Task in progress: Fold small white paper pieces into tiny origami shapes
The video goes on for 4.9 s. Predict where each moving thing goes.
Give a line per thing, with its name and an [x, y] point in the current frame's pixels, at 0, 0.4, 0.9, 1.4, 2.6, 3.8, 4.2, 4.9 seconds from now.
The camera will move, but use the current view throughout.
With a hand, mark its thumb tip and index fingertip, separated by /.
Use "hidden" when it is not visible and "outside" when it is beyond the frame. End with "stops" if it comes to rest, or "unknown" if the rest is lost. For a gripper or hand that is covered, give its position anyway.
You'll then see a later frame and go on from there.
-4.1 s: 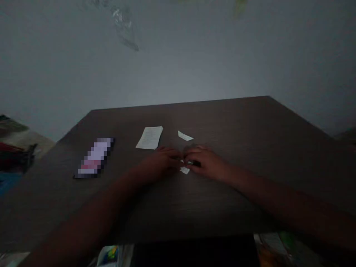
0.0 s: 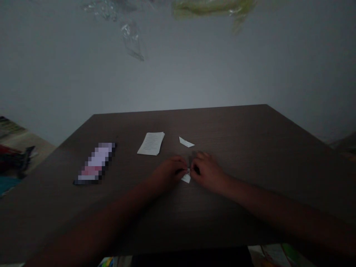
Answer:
left hand: [183, 171]/[187, 176] [184, 171]/[187, 175] [183, 171]/[187, 174] [184, 176]/[188, 175] [184, 179]/[190, 173] [179, 180]/[191, 179] [179, 172]/[183, 175] [182, 175]/[183, 176]
right hand: [189, 170]/[191, 172] [187, 168]/[190, 169] [195, 164]/[193, 165] [191, 170]/[194, 169] [191, 168]/[193, 166] [186, 188]/[188, 173] [188, 185]/[186, 173] [188, 187]/[184, 173]

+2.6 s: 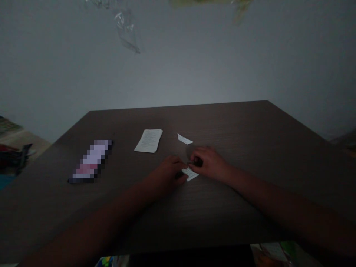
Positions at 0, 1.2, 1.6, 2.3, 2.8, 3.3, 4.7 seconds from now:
small folded white paper: [190, 174] [189, 176] [188, 173] [189, 171] [187, 166] [186, 168] [184, 166]
left hand: [183, 177]/[188, 171] [178, 178]/[189, 177] [178, 170]/[182, 173] [181, 173]/[181, 174] [183, 171]/[180, 171] [178, 167]/[179, 168] [177, 166]/[174, 170]
right hand: [190, 166]/[191, 164] [184, 186]/[187, 171] [187, 183]/[184, 171] [186, 185]/[182, 171] [184, 167]/[188, 170] [192, 172]/[183, 170] [188, 163]/[190, 168]

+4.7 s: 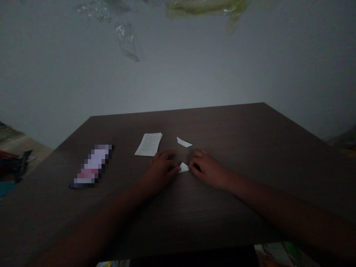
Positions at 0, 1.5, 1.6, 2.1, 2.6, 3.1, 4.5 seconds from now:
left hand: [177, 168]/[174, 172] [178, 166]/[178, 165] [178, 167]/[178, 165] [177, 168]/[178, 165] [175, 167]/[178, 164] [179, 167]/[179, 169] [177, 168]/[178, 168]
right hand: [188, 165]/[190, 170] [185, 179]/[178, 166] [186, 179]/[178, 167] [185, 179]/[178, 167] [185, 180]/[177, 168] [184, 169]/[178, 170] [180, 176]/[177, 168]

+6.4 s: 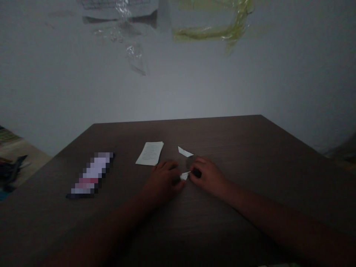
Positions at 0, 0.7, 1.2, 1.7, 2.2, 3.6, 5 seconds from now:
right hand: [189, 173]/[189, 174] [189, 174]/[189, 175] [186, 179]/[188, 176] [191, 169]/[192, 170] [190, 172]/[190, 174] [188, 176]/[176, 172] [185, 177]/[185, 175]

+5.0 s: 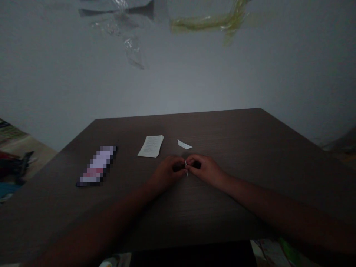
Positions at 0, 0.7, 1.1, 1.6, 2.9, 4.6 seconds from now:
left hand: [182, 171]/[186, 166] [182, 170]/[185, 166] [183, 170]/[185, 166] [181, 169]/[185, 165] [180, 171]/[187, 170] [176, 188]/[184, 182]

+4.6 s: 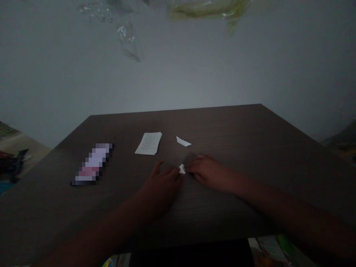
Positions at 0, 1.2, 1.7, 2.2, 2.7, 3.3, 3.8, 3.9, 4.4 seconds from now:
left hand: [174, 185]/[183, 180] [174, 184]/[181, 173] [174, 178]/[180, 174] [175, 170]/[179, 169] [176, 170]/[179, 166] [178, 165]/[181, 167] [179, 166]/[182, 170] [178, 167]/[182, 171] [178, 168]/[179, 174]

